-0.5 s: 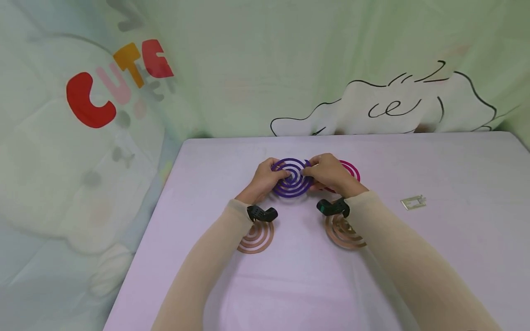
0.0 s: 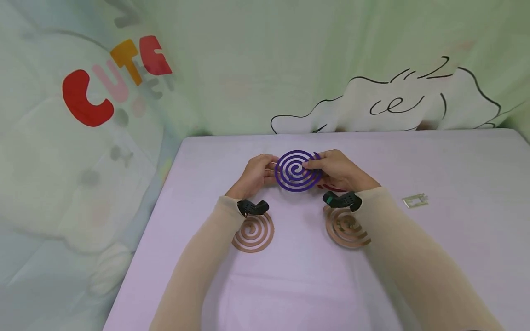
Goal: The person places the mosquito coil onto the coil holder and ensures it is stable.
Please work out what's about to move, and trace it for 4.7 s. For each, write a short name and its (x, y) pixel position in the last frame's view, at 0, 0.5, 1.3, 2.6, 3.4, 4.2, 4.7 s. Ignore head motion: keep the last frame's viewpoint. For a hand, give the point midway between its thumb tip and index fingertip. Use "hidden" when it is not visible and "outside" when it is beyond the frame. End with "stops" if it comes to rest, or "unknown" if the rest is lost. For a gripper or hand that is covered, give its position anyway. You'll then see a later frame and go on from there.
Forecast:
left hand: (291, 160) (299, 177) (302, 175) (301, 168) (301, 166) (294, 162) (294, 165)
right hand: (316, 165) (319, 165) (318, 166) (313, 164) (311, 164) (308, 161) (303, 164)

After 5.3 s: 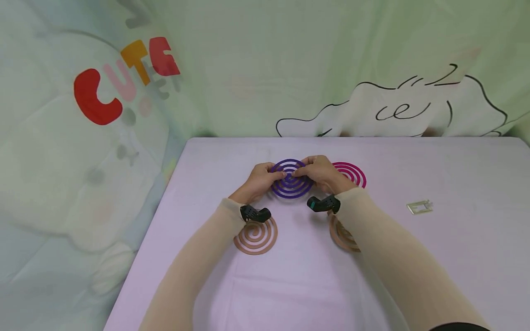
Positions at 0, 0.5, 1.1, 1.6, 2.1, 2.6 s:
left hand: (297, 173) (295, 171) (296, 169) (296, 169) (295, 168) (292, 164)
right hand: (306, 171) (305, 173) (307, 171) (308, 169) (308, 163) (312, 152)

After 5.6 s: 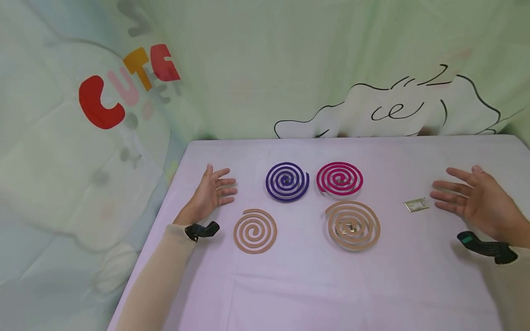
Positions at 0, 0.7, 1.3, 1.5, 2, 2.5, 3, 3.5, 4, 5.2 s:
tan mosquito coil: (255, 231) (255, 231) (254, 231) (255, 233) (256, 240) (262, 243) (271, 244) (278, 236) (288, 225) (308, 207)
small metal coil holder: (417, 205) (417, 205) (416, 209) (420, 213) (410, 220) (404, 235) (393, 247) (373, 239) (362, 221) (337, 213)
left hand: (234, 167) (269, 203) (272, 218) (271, 220) (272, 225) (274, 227) (281, 230) (286, 224) (292, 216) (311, 197)
right hand: (467, 172) (429, 194) (431, 204) (431, 206) (423, 212) (411, 228) (399, 237) (379, 230) (367, 214) (344, 205)

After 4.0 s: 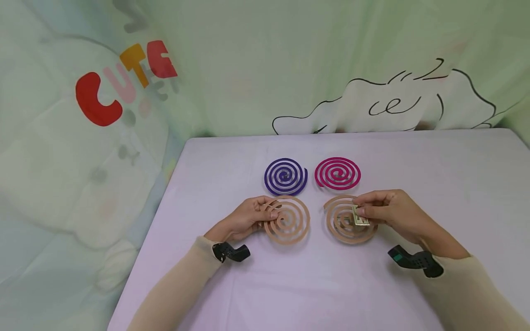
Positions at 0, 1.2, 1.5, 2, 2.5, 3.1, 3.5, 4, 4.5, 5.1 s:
tan mosquito coil: (287, 220) (307, 202) (312, 201) (315, 199) stops
small metal coil holder: (360, 215) (336, 207) (328, 209) (319, 208) (317, 208) (316, 207) stops
left hand: (291, 211) (309, 192) (313, 191) (316, 190) stops
right hand: (365, 208) (342, 199) (334, 202) (326, 201) (327, 200) (326, 197) stops

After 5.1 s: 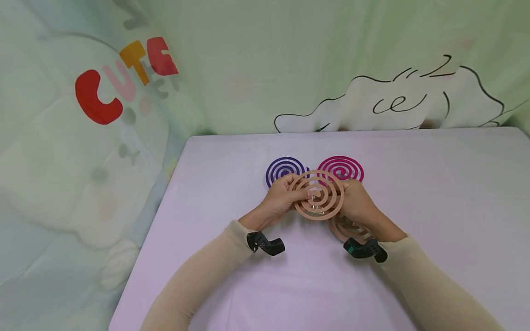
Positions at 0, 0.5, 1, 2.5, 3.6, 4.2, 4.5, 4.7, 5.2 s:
tan mosquito coil: (318, 195) (317, 194) (314, 195) (303, 207) (296, 216) (293, 219) (292, 219) (291, 220) hidden
small metal coil holder: (317, 204) (318, 204) (316, 204) (304, 210) (297, 222) (294, 225) (293, 226) (292, 226) hidden
left hand: (322, 189) (321, 190) (319, 191) (311, 200) (304, 211) (301, 213) stops
right hand: (331, 194) (333, 195) (331, 197) (318, 202) (312, 202) (310, 204) stops

